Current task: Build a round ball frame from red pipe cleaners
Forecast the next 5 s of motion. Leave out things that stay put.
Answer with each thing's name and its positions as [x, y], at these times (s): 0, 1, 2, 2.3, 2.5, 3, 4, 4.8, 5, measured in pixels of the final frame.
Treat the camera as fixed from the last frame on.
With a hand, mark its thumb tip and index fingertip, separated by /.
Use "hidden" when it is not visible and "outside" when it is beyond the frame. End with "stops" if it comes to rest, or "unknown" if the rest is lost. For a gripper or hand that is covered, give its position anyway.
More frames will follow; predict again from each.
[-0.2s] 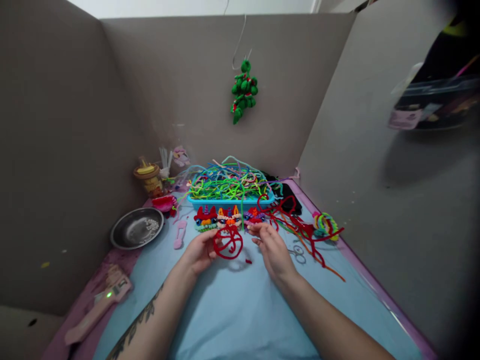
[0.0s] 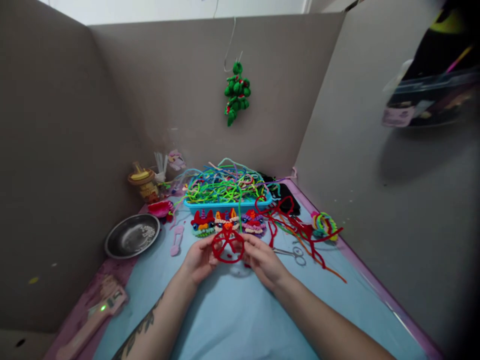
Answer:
red pipe cleaner ball frame: [228, 246] [231, 245] [231, 245] [231, 244] [231, 242] [240, 252] [234, 249] [244, 255] [243, 262]
left hand: [219, 238]/[219, 240] [223, 238]/[227, 234] [225, 238]/[224, 242] [223, 235]/[222, 238] [222, 235]/[221, 241] [237, 252]/[238, 259] [234, 252]/[235, 258] [238, 246]/[236, 247] [242, 250]/[240, 256]
right hand: [244, 243]/[239, 237] [245, 246]/[241, 240] [240, 257]/[236, 260] [241, 254]/[238, 261] [246, 247]/[242, 250] [244, 251]/[239, 251] [244, 253]/[241, 259] [245, 244]/[244, 240] [243, 249]/[241, 247]

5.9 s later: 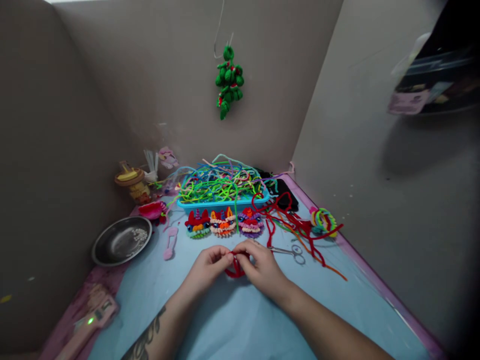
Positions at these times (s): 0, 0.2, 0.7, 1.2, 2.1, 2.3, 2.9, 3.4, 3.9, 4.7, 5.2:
red pipe cleaner ball frame: [236, 266] [235, 266] [233, 257] [231, 258] [234, 257] [234, 259] [234, 256] [234, 265] [233, 264] [230, 258] [231, 263]
left hand: [236, 254]/[234, 265] [236, 255]/[233, 266] [234, 258]/[234, 264] [228, 251]/[225, 258] [233, 252]/[231, 260] [233, 253]/[233, 253] [234, 252]/[233, 260] [235, 257]/[234, 267] [234, 255]/[226, 252] [231, 258]/[223, 256] [234, 259]/[224, 253]
right hand: [240, 254]/[233, 256] [240, 256]/[232, 258] [240, 253]/[235, 260] [240, 247]/[234, 236] [236, 258]/[237, 261] [240, 253]/[238, 259] [235, 257]/[236, 262] [236, 256]/[228, 258] [236, 255]/[228, 258] [239, 256]/[233, 262] [240, 253]/[234, 257]

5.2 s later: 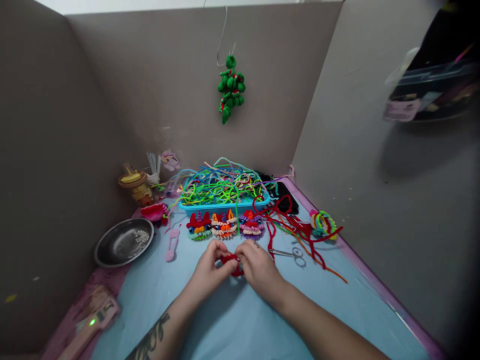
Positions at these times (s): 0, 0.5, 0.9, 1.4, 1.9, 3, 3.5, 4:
left hand: [235, 261]/[226, 254] [238, 262]/[225, 254] [237, 263]/[224, 254] [238, 267]/[225, 258] [237, 267]/[226, 262] [225, 245]/[232, 256] [229, 249]/[228, 257] [232, 250]/[230, 257]
right hand: [242, 254]/[236, 259] [241, 257]/[233, 259] [238, 258]/[231, 262] [239, 259]/[239, 268] [238, 260]/[238, 268] [237, 251]/[238, 251] [234, 260]/[235, 260] [235, 263]/[239, 270]

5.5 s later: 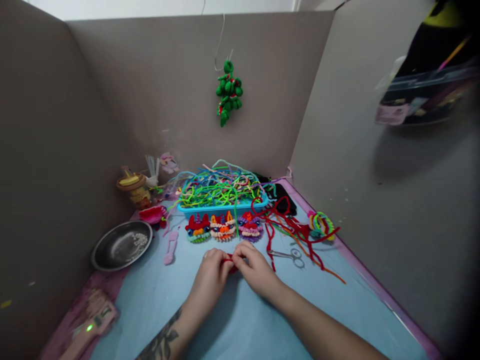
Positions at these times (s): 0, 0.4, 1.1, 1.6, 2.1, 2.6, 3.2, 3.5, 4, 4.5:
red pipe cleaner ball frame: [231, 264] [231, 262] [241, 274] [233, 255] [232, 257] [228, 260] [233, 271] [233, 264] [233, 258] [234, 266]
left hand: [231, 261]/[231, 269] [228, 251]/[226, 259] [236, 261]/[236, 269] [229, 252]/[227, 253] [232, 253]/[231, 259] [226, 251]/[223, 261] [233, 258]/[229, 268] [231, 253]/[228, 263] [233, 256]/[230, 262] [233, 259]/[231, 267]
right hand: [235, 256]/[236, 264] [239, 247]/[235, 242] [236, 253]/[236, 252] [235, 260]/[233, 263] [236, 257]/[235, 264] [235, 260]/[232, 259] [234, 259]/[227, 261] [237, 260]/[234, 259] [237, 260]/[234, 265] [237, 256]/[229, 258]

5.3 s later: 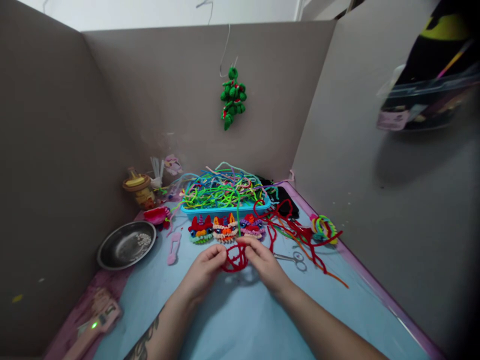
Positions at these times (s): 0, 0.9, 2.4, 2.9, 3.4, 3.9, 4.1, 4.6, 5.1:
left hand: [228, 252]/[226, 260] [234, 251]/[233, 261] [219, 247]/[218, 250] [222, 246]/[226, 243] [221, 246]/[219, 251] [220, 246]/[218, 251] [221, 246]/[219, 250] [220, 246]/[218, 250] [220, 245]/[223, 241]
right hand: [245, 247]/[238, 242] [240, 258]/[238, 263] [247, 245]/[241, 238] [246, 254]/[247, 240] [241, 263]/[237, 238] [239, 262]/[242, 248] [239, 262]/[243, 249] [238, 266]/[240, 237] [244, 267]/[242, 235]

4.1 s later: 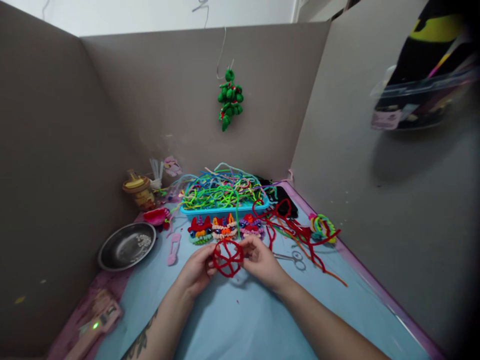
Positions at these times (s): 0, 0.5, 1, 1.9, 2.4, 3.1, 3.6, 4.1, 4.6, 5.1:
red pipe cleaner ball frame: [228, 258] [228, 254] [230, 250] [225, 256] [232, 266] [230, 256] [227, 254] [233, 254] [234, 256] [233, 267]
left hand: [219, 246]/[218, 251] [219, 246]/[217, 250] [219, 245]/[222, 242] [216, 246]/[218, 244] [223, 251]/[225, 255] [235, 266]/[239, 271] [231, 259]/[233, 262] [237, 266]/[239, 270] [235, 261]/[238, 257] [231, 261]/[232, 263]
right hand: [237, 262]/[241, 249] [236, 266]/[238, 237] [243, 267]/[240, 235] [245, 251]/[242, 239] [241, 249]/[242, 254] [241, 265]/[234, 266] [242, 260]/[239, 258] [244, 259]/[240, 263] [242, 258]/[240, 263] [238, 259]/[235, 260]

